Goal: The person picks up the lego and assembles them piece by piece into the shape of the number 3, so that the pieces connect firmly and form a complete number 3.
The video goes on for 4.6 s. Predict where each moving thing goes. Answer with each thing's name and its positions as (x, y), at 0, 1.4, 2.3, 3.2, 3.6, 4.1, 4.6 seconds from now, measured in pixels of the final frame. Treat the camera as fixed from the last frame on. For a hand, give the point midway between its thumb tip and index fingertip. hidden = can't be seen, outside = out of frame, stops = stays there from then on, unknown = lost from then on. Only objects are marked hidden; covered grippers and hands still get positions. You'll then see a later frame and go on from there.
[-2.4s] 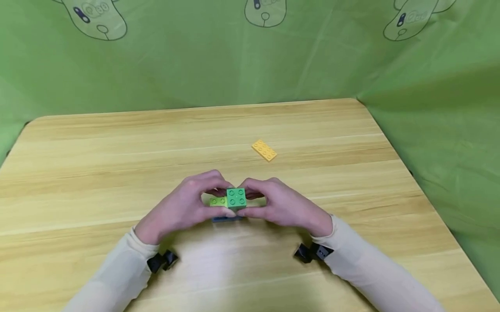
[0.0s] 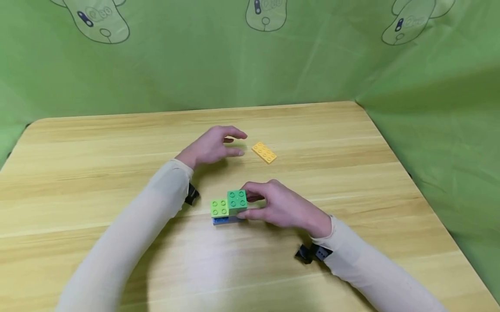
yellow flat lego plate: (264, 153) (265, 152) (263, 150) (251, 148) (242, 150) (234, 152) (232, 154)
left hand: (257, 145) (275, 150) (271, 149) (259, 147) (251, 149) (242, 152) (240, 155)

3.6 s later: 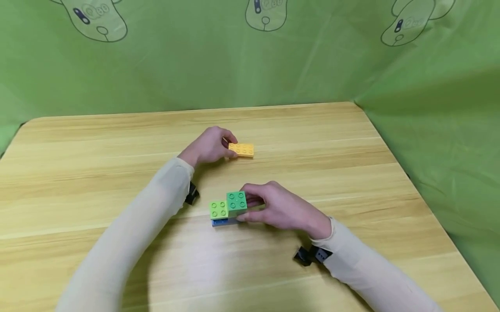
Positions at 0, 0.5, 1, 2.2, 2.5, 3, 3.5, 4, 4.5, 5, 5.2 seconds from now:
yellow flat lego plate: (241, 150) (233, 152) (230, 154) (217, 159) (216, 160) (215, 162) (211, 162) (212, 165) (209, 163) (205, 166) (203, 168)
left hand: (250, 150) (241, 152) (239, 156) (225, 162) (224, 162) (223, 164) (219, 164) (218, 168) (215, 166) (211, 169) (209, 171)

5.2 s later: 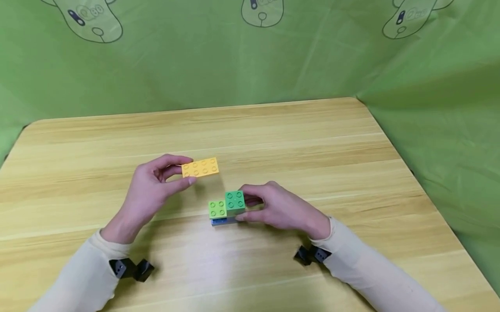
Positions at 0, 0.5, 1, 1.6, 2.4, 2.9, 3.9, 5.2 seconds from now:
yellow flat lego plate: (200, 168) (204, 174) (202, 177) (204, 180) (212, 190) (221, 195) (225, 198) (224, 199)
left hand: (206, 171) (209, 178) (207, 181) (209, 185) (216, 195) (225, 199) (230, 202) (231, 201)
right hand: (248, 211) (247, 211) (248, 212) (247, 212) (246, 210) (246, 209) (246, 210) (247, 198)

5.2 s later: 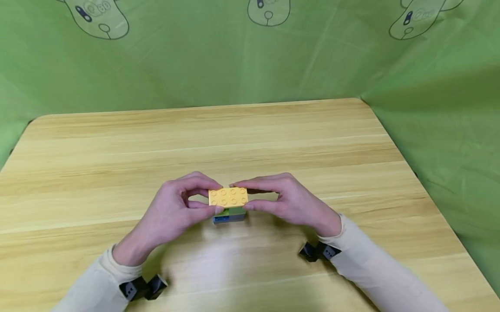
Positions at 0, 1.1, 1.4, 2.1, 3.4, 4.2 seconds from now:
yellow flat lego plate: (228, 198) (228, 198) (227, 197) (228, 198) (225, 147) (224, 144)
green and blue lego stack: (230, 213) (230, 213) (230, 213) (229, 213) (228, 179) (232, 170)
left hand: (235, 200) (234, 200) (234, 200) (223, 206) (224, 170) (228, 164)
right hand: (251, 197) (251, 197) (251, 197) (251, 198) (249, 147) (248, 140)

